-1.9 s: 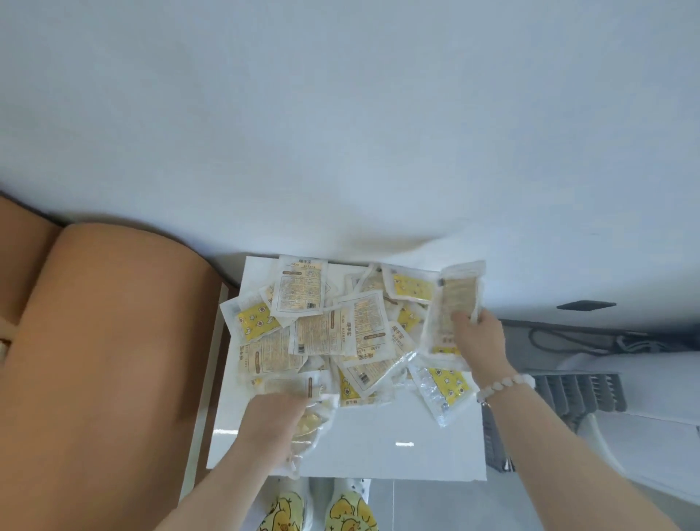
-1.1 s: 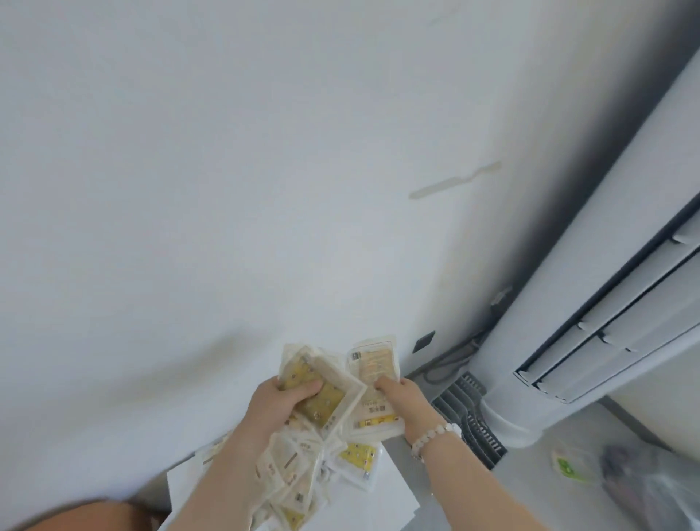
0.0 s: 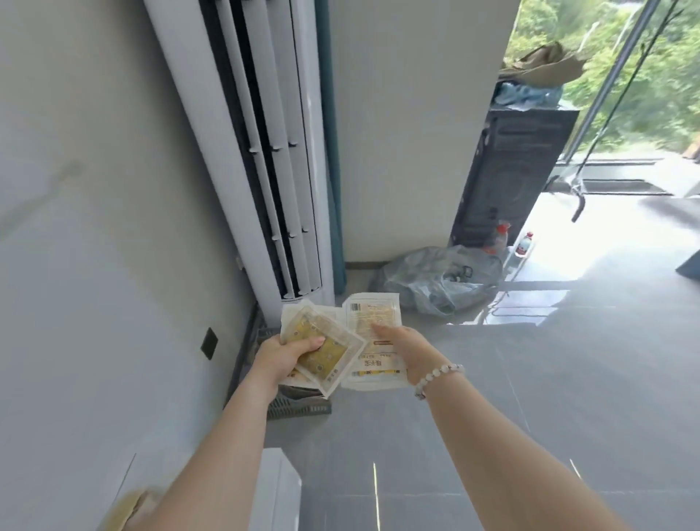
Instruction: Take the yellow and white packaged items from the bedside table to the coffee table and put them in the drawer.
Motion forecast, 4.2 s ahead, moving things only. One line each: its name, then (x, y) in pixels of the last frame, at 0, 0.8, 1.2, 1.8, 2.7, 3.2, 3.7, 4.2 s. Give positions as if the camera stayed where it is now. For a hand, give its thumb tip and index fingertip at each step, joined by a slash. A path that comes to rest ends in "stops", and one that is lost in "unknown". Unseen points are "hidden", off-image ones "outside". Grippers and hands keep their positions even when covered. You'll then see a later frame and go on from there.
bunch of yellow and white packets: (322, 346) outside outside outside hidden hidden outside outside
bunch of yellow and white packets: (373, 340) outside outside outside hidden hidden hidden outside
left hand: (323, 338)/(316, 335) outside outside outside unknown
right hand: (368, 327)/(364, 332) outside outside outside unknown

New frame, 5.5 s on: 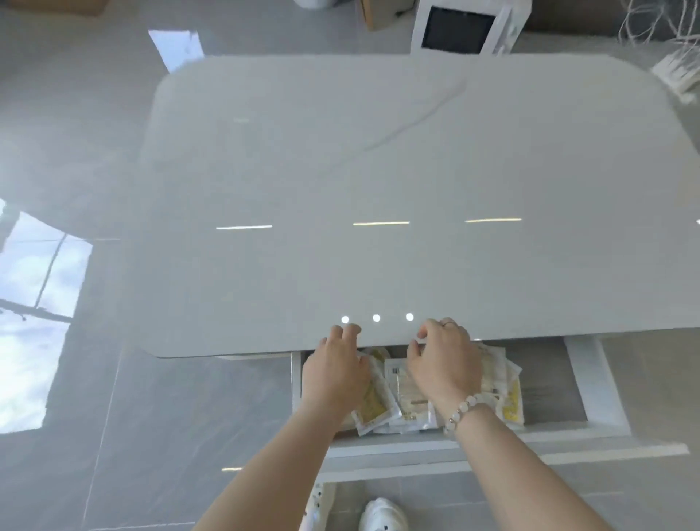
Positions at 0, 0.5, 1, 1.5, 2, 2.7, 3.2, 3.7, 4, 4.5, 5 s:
left hand: (364, 343)/(358, 321) outside/(71, 39) unknown
right hand: (418, 331)/(420, 332) outside unknown

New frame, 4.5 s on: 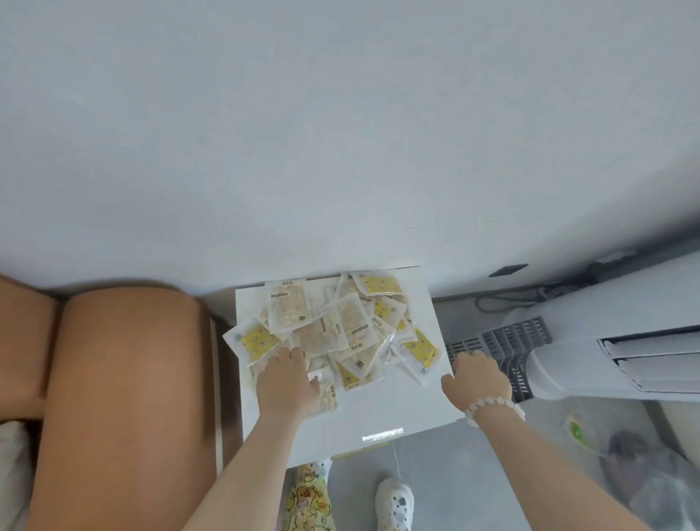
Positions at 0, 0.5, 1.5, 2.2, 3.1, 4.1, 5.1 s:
bunch of yellow and white packets: (335, 327) (335, 327) (340, 312) (342, 311) (372, 293) outside hidden
bunch of yellow and white packets: (366, 350) (366, 350) (370, 341) (365, 327) (440, 292) outside hidden
left hand: (317, 367)/(300, 347) (333, 349)/(302, 312) (350, 329)/(324, 304) (337, 326)/(326, 305) (369, 284)/(375, 282) outside unknown
right hand: (453, 370)/(456, 364) (394, 302)/(418, 307) (361, 336)/(389, 298) (370, 316)/(379, 317) (456, 288)/(452, 299) outside unknown

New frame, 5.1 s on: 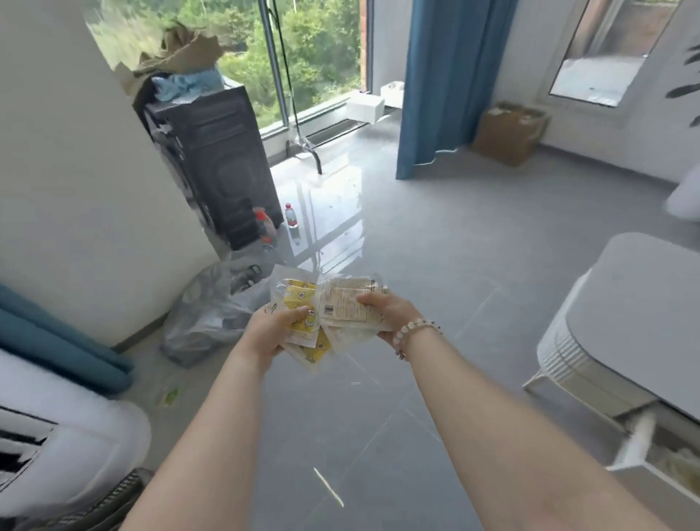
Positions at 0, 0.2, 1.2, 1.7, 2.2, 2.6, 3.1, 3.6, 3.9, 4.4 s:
bunch of yellow and white packets: (301, 317) (360, 304) (608, 303) outside outside outside outside outside outside outside
bunch of yellow and white packets: (352, 307) (412, 302) (669, 330) outside outside outside outside outside outside outside
left hand: (311, 311)/(307, 302) (370, 299)/(365, 292) (629, 300)/(621, 296) outside outside outside outside outside outside outside
right hand: (348, 299)/(352, 301) (411, 294)/(412, 298) (676, 320)/(671, 330) outside outside outside outside outside outside outside

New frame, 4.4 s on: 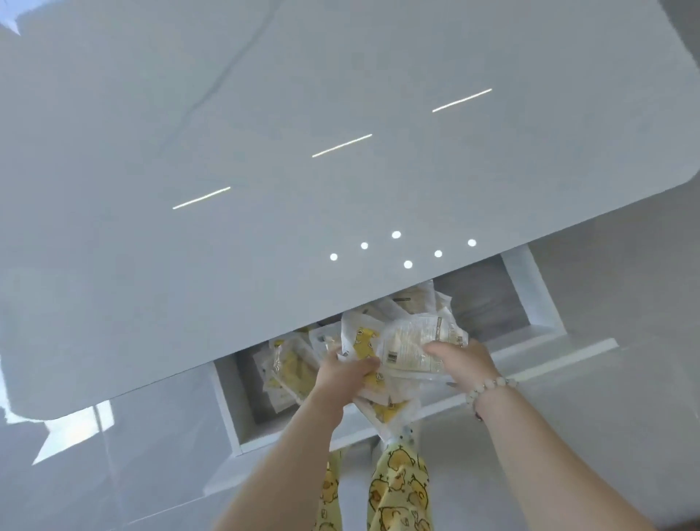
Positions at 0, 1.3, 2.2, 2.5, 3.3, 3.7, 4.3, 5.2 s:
bunch of yellow and white packets: (370, 361) (369, 340) hidden hidden hidden hidden hidden hidden
bunch of yellow and white packets: (421, 346) (409, 314) hidden hidden hidden hidden hidden hidden
left hand: (380, 356)/(355, 349) (356, 329)/(340, 320) unknown
right hand: (424, 341)/(448, 335) (403, 331)/(412, 298) unknown

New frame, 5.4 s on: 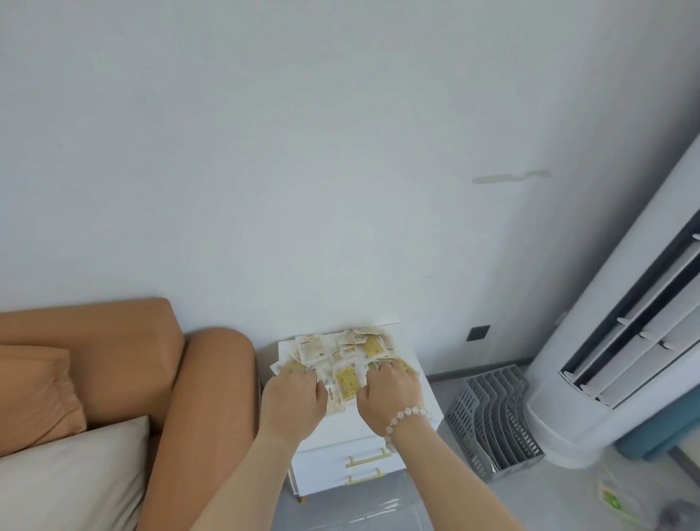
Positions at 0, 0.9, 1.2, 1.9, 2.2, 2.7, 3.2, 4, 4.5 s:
bunch of yellow and white packets: (332, 396) (332, 396) (332, 396) (332, 396) (326, 394) (327, 395) (324, 401) (385, 307) (430, 291)
bunch of yellow and white packets: (347, 381) (347, 381) (347, 381) (347, 381) (351, 382) (360, 397) (361, 400) (428, 310) (474, 307)
left hand: (313, 404)/(307, 409) (325, 339)/(320, 335) (319, 359)/(316, 359) (324, 399)/(309, 364) (328, 401)/(305, 376) (326, 402)/(301, 383) (328, 409)/(317, 402) (393, 298)/(378, 300) (441, 281)/(431, 286)
right hand: (366, 378)/(371, 388) (363, 327)/(366, 336) (371, 351)/(373, 355) (343, 386)/(374, 380) (348, 390)/(366, 393) (357, 406)/(368, 411) (358, 410)/(368, 413) (417, 316)/(421, 320) (466, 306)/(472, 314)

